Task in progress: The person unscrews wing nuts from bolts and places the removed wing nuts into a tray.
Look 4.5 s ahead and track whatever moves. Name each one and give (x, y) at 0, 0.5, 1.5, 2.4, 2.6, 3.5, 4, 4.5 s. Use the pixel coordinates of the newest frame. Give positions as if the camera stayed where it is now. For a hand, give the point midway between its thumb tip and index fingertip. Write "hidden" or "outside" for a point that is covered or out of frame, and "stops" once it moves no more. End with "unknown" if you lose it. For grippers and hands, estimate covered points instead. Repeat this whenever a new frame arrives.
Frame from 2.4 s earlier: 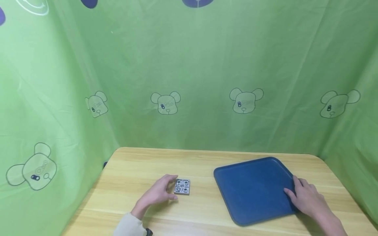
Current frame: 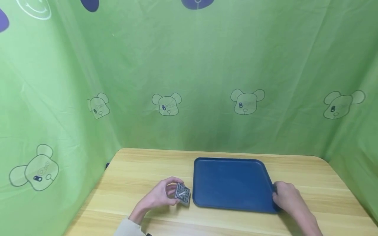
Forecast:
blue plastic tray: (233, 184) (222, 180) (215, 175) stops
small square gray plate with bolt: (182, 194) (182, 188) (197, 187) (203, 185) stops
silver wing nut: (183, 193) (184, 190) (201, 191) (207, 189) stops
left hand: (190, 191) (193, 186) (208, 186) (213, 184) stops
right hand: (282, 189) (269, 186) (261, 181) (260, 176) (255, 173) (226, 181) (218, 187) (217, 187)

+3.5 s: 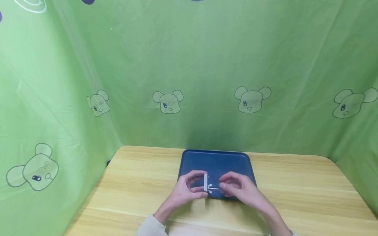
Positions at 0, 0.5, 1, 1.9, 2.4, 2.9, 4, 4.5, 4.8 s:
right hand: (229, 182) (220, 188) stops

